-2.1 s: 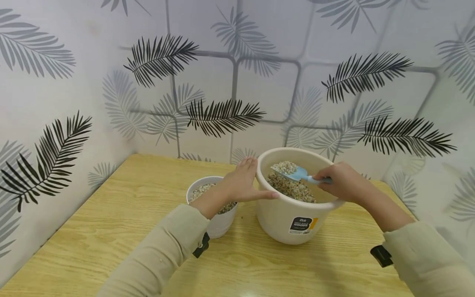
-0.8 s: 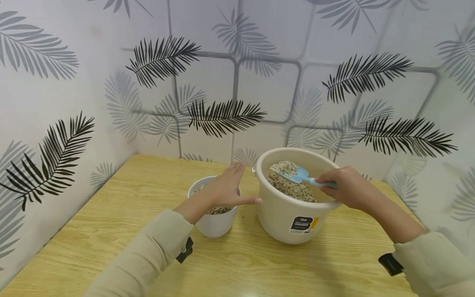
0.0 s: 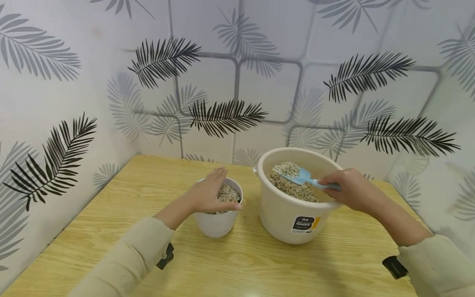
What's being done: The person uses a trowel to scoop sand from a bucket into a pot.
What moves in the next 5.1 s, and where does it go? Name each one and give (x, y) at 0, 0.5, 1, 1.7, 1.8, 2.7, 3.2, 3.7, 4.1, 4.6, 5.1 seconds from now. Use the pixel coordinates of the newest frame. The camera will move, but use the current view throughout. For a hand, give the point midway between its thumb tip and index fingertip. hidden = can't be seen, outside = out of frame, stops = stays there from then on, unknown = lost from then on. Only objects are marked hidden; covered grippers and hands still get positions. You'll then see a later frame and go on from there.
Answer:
light blue plastic trowel: (305, 177) (305, 177) (304, 175) (303, 171) (304, 170) (296, 169) (289, 168) (277, 170) (266, 174) (252, 181) (242, 187)
left hand: (235, 183) (221, 186) (214, 188) (210, 189) unknown
right hand: (314, 185) (314, 185) (314, 183) (314, 179) (314, 179) (308, 177) (302, 177) (292, 178) (282, 181) (269, 187) (257, 194)

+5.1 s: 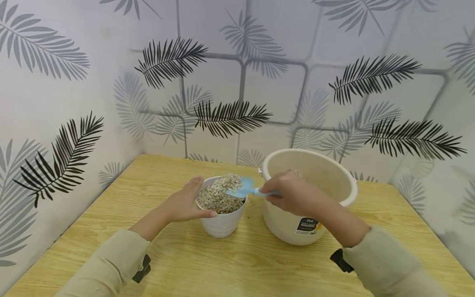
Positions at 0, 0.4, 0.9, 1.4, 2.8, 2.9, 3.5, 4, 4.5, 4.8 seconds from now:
light blue plastic trowel: (247, 187) (241, 194) (238, 192) (235, 189) (238, 188) (236, 189) (242, 197) (246, 196) (245, 181) (252, 176)
right hand: (262, 194) (264, 196) (257, 190) (252, 190) (257, 190) (254, 195) (263, 201) (269, 195) (266, 190) (270, 184)

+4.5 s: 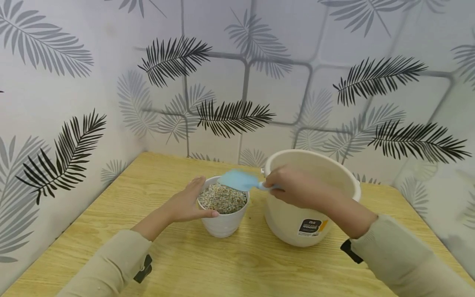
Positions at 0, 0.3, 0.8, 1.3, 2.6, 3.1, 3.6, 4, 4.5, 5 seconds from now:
light blue plastic trowel: (248, 181) (255, 176) (271, 173) (289, 172) (315, 183) (318, 189) (318, 199) (311, 200) (302, 184) (307, 175)
right hand: (269, 191) (273, 185) (290, 184) (306, 184) (327, 192) (329, 195) (329, 191) (320, 194) (311, 190) (315, 182)

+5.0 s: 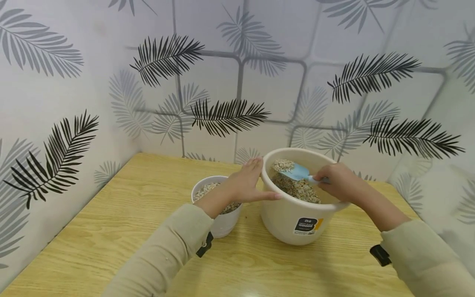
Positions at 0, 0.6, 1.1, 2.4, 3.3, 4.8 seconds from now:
light blue plastic trowel: (302, 173) (306, 171) (306, 172) (306, 175) (302, 175) (249, 188)
right hand: (310, 180) (315, 179) (317, 181) (316, 183) (314, 184) (268, 193)

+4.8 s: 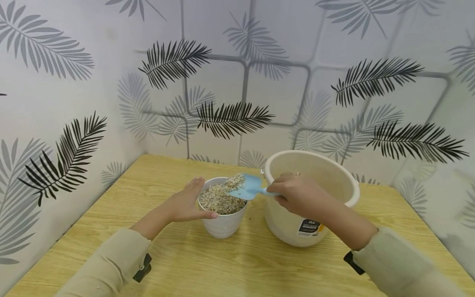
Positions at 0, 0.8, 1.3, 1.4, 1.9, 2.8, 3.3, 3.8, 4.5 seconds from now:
light blue plastic trowel: (254, 187) (242, 186) (246, 183) (246, 183) (237, 194) (242, 202) (258, 183) (279, 175) (302, 173)
right hand: (272, 192) (259, 185) (262, 183) (264, 183) (256, 196) (266, 203) (275, 192) (295, 186) (313, 185)

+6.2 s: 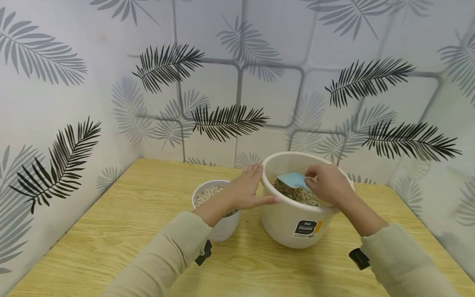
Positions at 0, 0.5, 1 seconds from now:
right hand: (301, 177) (314, 169) unknown

